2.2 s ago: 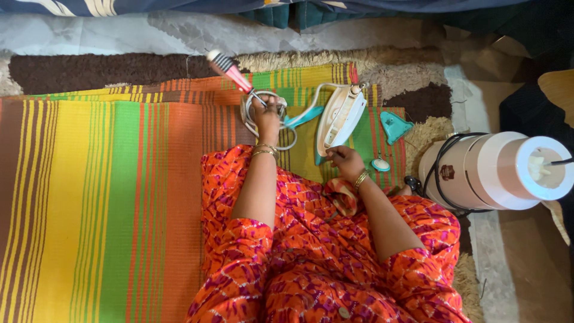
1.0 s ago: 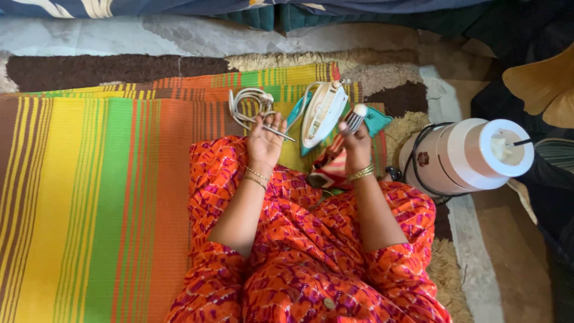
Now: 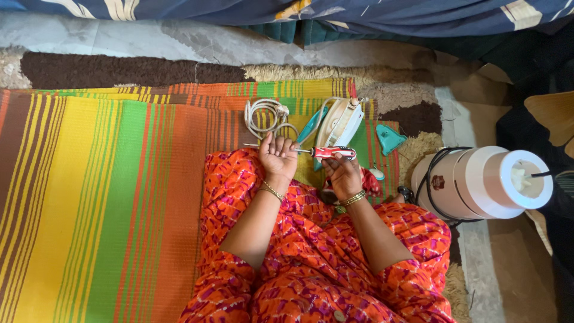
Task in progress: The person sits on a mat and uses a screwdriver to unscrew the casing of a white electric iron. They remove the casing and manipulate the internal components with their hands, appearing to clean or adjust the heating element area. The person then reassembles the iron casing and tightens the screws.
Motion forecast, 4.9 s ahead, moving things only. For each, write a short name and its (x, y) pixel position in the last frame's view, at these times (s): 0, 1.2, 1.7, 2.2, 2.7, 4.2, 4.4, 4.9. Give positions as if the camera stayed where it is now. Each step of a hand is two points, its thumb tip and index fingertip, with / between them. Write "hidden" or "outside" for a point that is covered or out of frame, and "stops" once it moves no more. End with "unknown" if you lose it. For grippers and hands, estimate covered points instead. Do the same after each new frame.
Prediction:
screwdriver with stars-and-stripes handle: (313, 152) (294, 165) (308, 166) (356, 150) (371, 205) (369, 179) (369, 179) (365, 168)
white and teal electric iron: (341, 126) (341, 126) (341, 126) (341, 126) (343, 132) (332, 134) (335, 134) (339, 134)
left hand: (267, 131)/(270, 151) (245, 122)/(260, 137) (265, 124)/(280, 137) (318, 145)/(319, 143) (335, 149)/(324, 133) (321, 140)/(318, 139) (324, 141)/(321, 139) (331, 143)/(325, 141)
right hand: (339, 155)/(341, 152) (300, 183)/(309, 168) (315, 186)/(313, 182) (362, 172)/(361, 142) (377, 228)/(374, 205) (374, 193)/(374, 179) (372, 193)/(373, 179) (373, 175)/(373, 177)

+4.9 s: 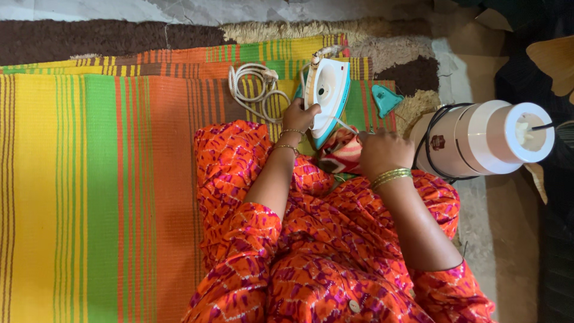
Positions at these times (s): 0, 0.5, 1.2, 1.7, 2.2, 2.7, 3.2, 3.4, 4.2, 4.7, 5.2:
screwdriver with stars-and-stripes handle: (358, 134) (365, 132) (364, 134) (368, 124) (363, 133) (379, 122) (382, 125) (378, 126) (374, 129) stops
white and teal electric iron: (327, 98) (324, 99) (312, 96) (313, 93) (305, 95) (318, 110) (321, 110) stops
left hand: (319, 108)/(312, 107) (315, 111)/(308, 109) (300, 107)/(298, 105) (304, 108)/(301, 103) (293, 107)/(290, 110) (303, 116)/(303, 108) (305, 116)/(305, 111) stops
right hand: (367, 141)/(367, 143) (379, 141)/(370, 136) (379, 145)/(368, 134) (381, 130)/(371, 124) (374, 147)/(368, 134) (391, 133)/(385, 124) (395, 134)/(387, 126) (394, 137)/(384, 128) (392, 138)/(379, 131) (388, 137)/(377, 131) (386, 139)/(375, 132)

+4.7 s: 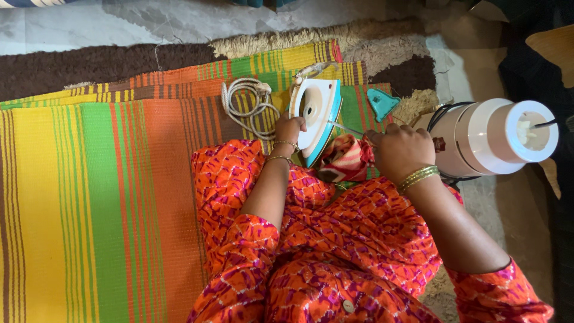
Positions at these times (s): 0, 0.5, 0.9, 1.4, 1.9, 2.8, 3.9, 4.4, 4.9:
screwdriver with stars-and-stripes handle: (365, 135) (363, 136) (361, 136) (354, 134) (362, 137) (353, 166) (353, 174) stops
white and teal electric iron: (317, 118) (318, 117) (318, 117) (319, 117) (313, 119) (307, 112) (317, 114) (308, 114) (298, 114)
left hand: (302, 125)/(303, 120) (303, 125)/(302, 118) (304, 125)/(302, 120) (308, 125)/(307, 119) (299, 125)/(299, 123) (298, 121)/(296, 120) (311, 123)/(308, 115) (299, 123)/(299, 127) (290, 122)/(288, 126)
right hand: (381, 143)/(370, 137) (379, 145)/(368, 138) (379, 145)/(367, 138) (369, 147)/(367, 142) (377, 145)/(368, 140) (363, 181)/(357, 166) (369, 185)/(359, 170) (362, 190)/(350, 173) (363, 185)/(351, 172)

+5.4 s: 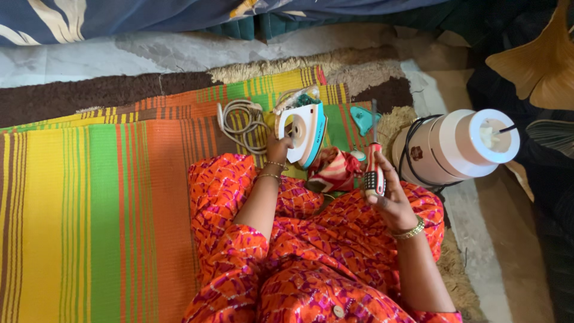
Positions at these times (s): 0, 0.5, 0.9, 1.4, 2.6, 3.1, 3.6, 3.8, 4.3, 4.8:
screwdriver with stars-and-stripes handle: (375, 154) (407, 120) (364, 92) (346, 72) (340, 67) (342, 68) (352, 79) (348, 71) (341, 69) (356, 66)
white and teal electric iron: (301, 133) (299, 142) (301, 146) (304, 142) (303, 141) (302, 142) (299, 142) (300, 141) (304, 139) (299, 129)
left hand: (289, 142)/(288, 137) (286, 153)/(286, 141) (288, 153)/(289, 149) (290, 143)/(277, 122) (289, 143)/(280, 126) (288, 143)/(280, 127) (284, 144)/(279, 129) (284, 143)/(279, 129) (290, 143)/(284, 127) (288, 137)/(283, 126)
right hand: (369, 197)/(376, 152) (428, 107)/(427, 105) (373, 97)/(377, 106) (364, 101)/(386, 98) (362, 98)/(391, 91) (356, 99)/(391, 93) (369, 100)/(388, 100) (367, 101)/(393, 99) (345, 100)/(353, 96) (378, 91)/(387, 89)

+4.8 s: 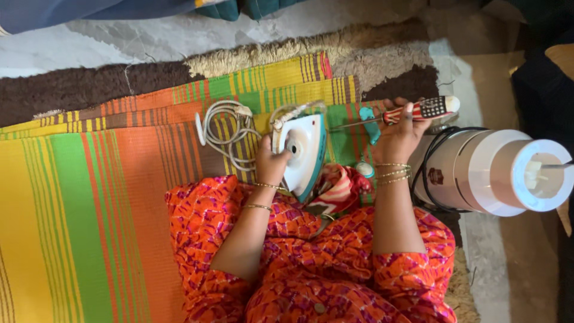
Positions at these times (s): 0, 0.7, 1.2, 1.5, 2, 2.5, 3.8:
screwdriver with stars-and-stripes handle: (387, 117) (335, 143) (329, 168) (329, 168) (329, 168) (329, 168) (320, 134)
white and teal electric iron: (301, 154) (290, 147) (293, 146) (299, 144) (290, 138) stops
red patterned cloth: (340, 188) (340, 188) (336, 194) (333, 197) (313, 232) (330, 252) (477, 281)
left hand: (288, 151)/(282, 136) (298, 144)/(287, 129) (300, 141)/(290, 129) (305, 161)/(296, 141) (304, 203)/(308, 181) (286, 199)/(285, 190) (331, 150)/(313, 131)
right hand: (408, 107)/(419, 102) (329, 136)/(352, 115) (342, 159)/(346, 155) (333, 169)/(338, 167) (314, 203)/(319, 189) (285, 226)/(283, 206) (509, 232)/(500, 220)

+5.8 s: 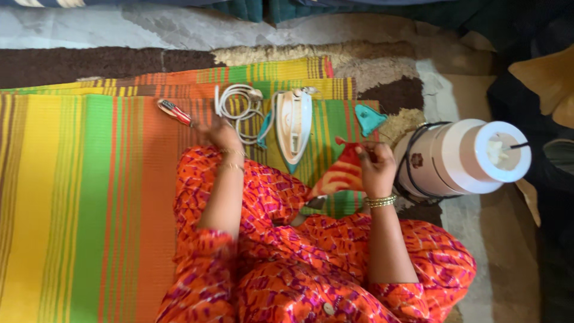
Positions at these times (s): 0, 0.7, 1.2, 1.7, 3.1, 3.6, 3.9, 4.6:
white and teal electric iron: (293, 127) (293, 127) (293, 127) (290, 127) (307, 136) stops
red patterned cloth: (343, 172) (338, 169) (372, 181) (341, 180) (328, 183) (324, 184) (324, 185) (325, 190)
left hand: (220, 118)/(215, 114) (329, 142)/(327, 148) (338, 166)/(341, 167) (294, 137)/(281, 119) (310, 164)/(311, 147) (312, 164)/(310, 149) (311, 163)/(311, 148) (317, 166)/(314, 135)
right hand: (357, 148)/(362, 148) (375, 189)/(371, 179) (414, 177)/(405, 167) (356, 149)/(352, 149) (312, 143)/(316, 130) (311, 144)/(315, 128) (311, 143)/(316, 127) (317, 145)/(319, 137)

